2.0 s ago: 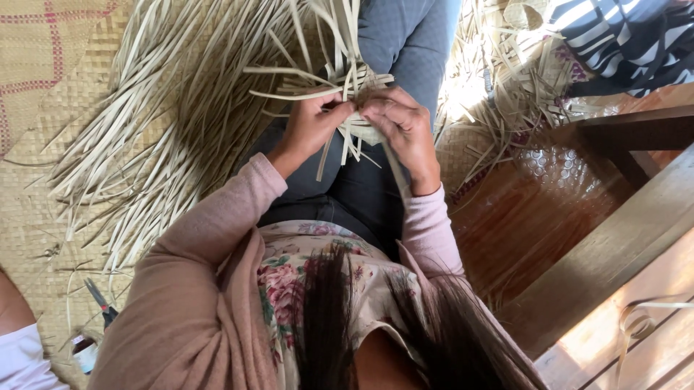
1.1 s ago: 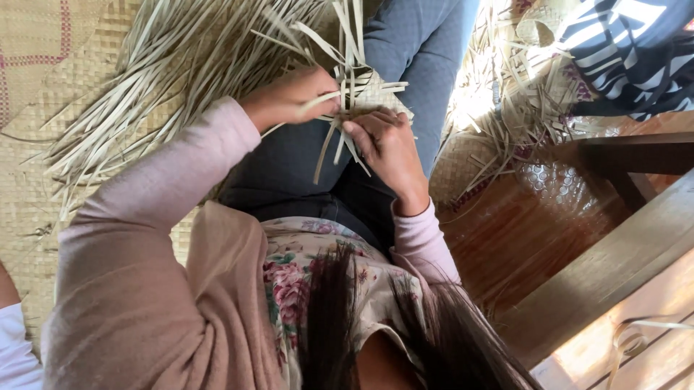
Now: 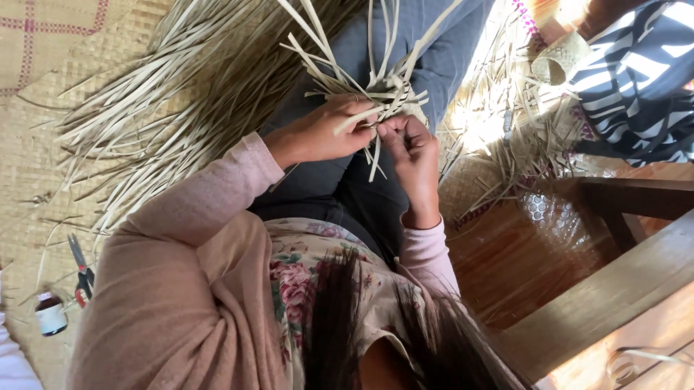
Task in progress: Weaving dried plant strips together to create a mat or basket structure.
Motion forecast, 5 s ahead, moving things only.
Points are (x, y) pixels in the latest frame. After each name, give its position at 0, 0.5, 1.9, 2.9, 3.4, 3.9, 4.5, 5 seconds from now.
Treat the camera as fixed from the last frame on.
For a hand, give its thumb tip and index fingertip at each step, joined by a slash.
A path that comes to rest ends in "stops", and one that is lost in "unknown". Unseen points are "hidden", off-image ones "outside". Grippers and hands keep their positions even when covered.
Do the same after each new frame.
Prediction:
small woven straw basket piece: (390, 104) (385, 98) (356, 121) (344, 109) (342, 118) (347, 108) (353, 114) (361, 115)
left hand: (369, 135)/(363, 130) (361, 129)/(363, 130) (358, 121)/(354, 125) (328, 128)/(332, 129) (333, 131)/(331, 141) (344, 128)/(337, 123) (349, 116)/(343, 116) (347, 129)/(336, 135)
right hand: (378, 128)/(378, 131) (379, 129)/(382, 128) (343, 163)/(337, 155) (335, 145)/(330, 140) (340, 136)/(340, 134) (351, 126)/(350, 120) (351, 131)/(352, 124) (342, 142)/(354, 143)

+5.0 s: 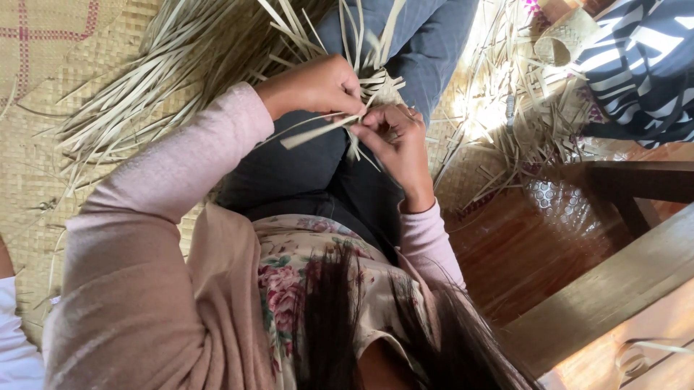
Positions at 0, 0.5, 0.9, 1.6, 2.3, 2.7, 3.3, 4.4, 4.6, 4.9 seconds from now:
small woven straw basket piece: (373, 97) (376, 98) (372, 98) (363, 94) (368, 100) (365, 103) (368, 97) (368, 112) stops
left hand: (358, 113)/(347, 120) (353, 108)/(355, 112) (349, 119)/(340, 122) (350, 113)/(338, 121) (352, 115)/(343, 124) (360, 123)/(359, 120) (371, 120)/(365, 108) (358, 123)/(359, 122) (358, 125)/(360, 122) (365, 124)/(366, 126)
right hand: (353, 127)/(366, 128) (353, 127)/(361, 128) (362, 125)/(356, 121) (358, 109)/(363, 111) (361, 116)/(358, 118) (367, 109)/(364, 113) (373, 109)/(365, 110) (372, 130)/(384, 130) (368, 135)/(374, 136) (371, 135)/(375, 135)

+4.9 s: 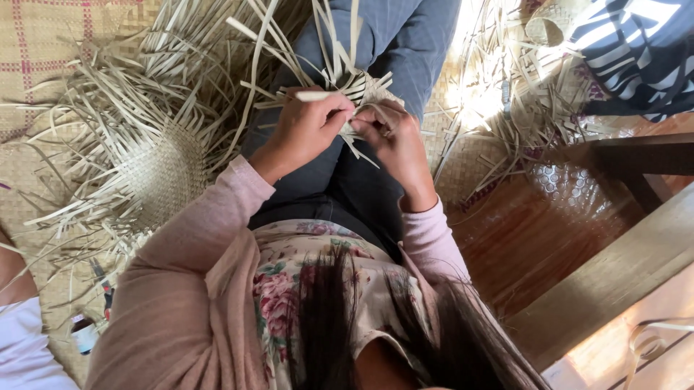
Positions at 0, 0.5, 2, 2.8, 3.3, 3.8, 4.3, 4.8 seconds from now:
small woven straw basket piece: (363, 97) (294, 111) (501, 261) stops
large square woven mat with loose strip ends: (164, 173) (164, 173) (141, 168) hidden hidden outside outside (383, 7)
left hand: (346, 116)/(348, 117) (307, 138)/(305, 132) (72, 211)/(60, 203) unknown
right hand: (351, 126)/(355, 126) (311, 149)/(309, 113) (541, 118)/(565, 108) (249, 198)/(244, 156) (276, 234)/(368, 64) (433, 181)/(512, 56) (353, 192)/(383, 145) (346, 152)/(353, 129)

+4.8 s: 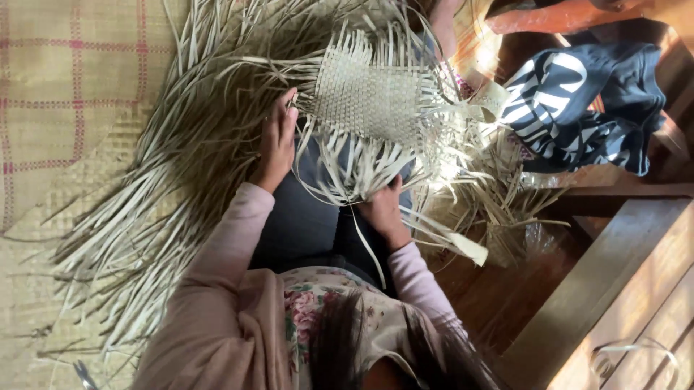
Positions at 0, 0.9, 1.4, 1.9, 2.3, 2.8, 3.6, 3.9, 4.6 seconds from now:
large square woven mat with loose strip ends: (369, 100) (442, 56) (424, 68) (404, 135) (404, 135) (404, 135) (387, 132) (386, 129) (394, 134)
left hand: (292, 112)/(295, 92) (386, 53)/outside outside (243, 154)/(234, 171) (338, 176)/(346, 165) (333, 175)/(340, 160) (341, 196)/(339, 190) (334, 188)/(329, 173) (288, 119)/(283, 112)
right hand: (358, 199)/(360, 181) (580, 71)/(565, 80) (518, 159)/(528, 121) (421, 268)/(427, 229) (470, 203)/(481, 196) (411, 211)/(412, 200) (345, 218)/(347, 207) (338, 222)/(331, 210) (345, 226)/(338, 204)

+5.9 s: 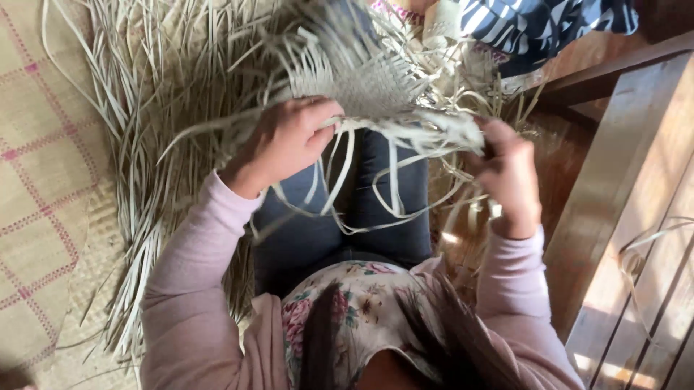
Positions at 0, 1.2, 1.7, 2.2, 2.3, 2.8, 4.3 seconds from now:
large square woven mat with loose strip ends: (367, 87) (355, 100) (389, 98) (386, 89) (387, 88) (392, 86) (397, 77)
left hand: (332, 126)/(336, 124) (301, 117)/(297, 128) (353, 133)/(351, 149) (349, 142)/(350, 141) (347, 137)/(348, 140) (341, 136)/(344, 140) (346, 127)/(349, 122)
right hand: (460, 159)/(468, 127) (387, 44)/(384, 17) (373, 160)/(369, 140) (359, 132)/(359, 126) (359, 129)/(362, 126) (356, 153)/(352, 154) (352, 154)/(359, 135)

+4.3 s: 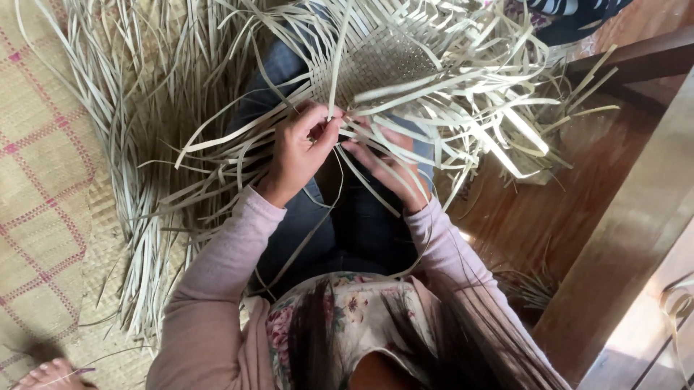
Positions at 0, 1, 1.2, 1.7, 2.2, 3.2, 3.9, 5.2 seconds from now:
large square woven mat with loose strip ends: (380, 67) (389, 61) (388, 58) (391, 54) (394, 56) (402, 52) (403, 40) (427, 16)
left hand: (338, 120)/(341, 115) (353, 114)/(357, 106) (353, 107)/(356, 106) (364, 95)/(364, 102) (364, 101)/(366, 84) (376, 82)/(368, 86) (382, 71)/(385, 67) (389, 77)/(390, 63)
right hand: (348, 148)/(355, 127) (354, 123)/(362, 121) (354, 126)/(364, 119) (363, 120)/(381, 109) (371, 127)/(379, 112) (375, 123)/(375, 127) (408, 106)/(404, 92) (410, 80)/(429, 75)

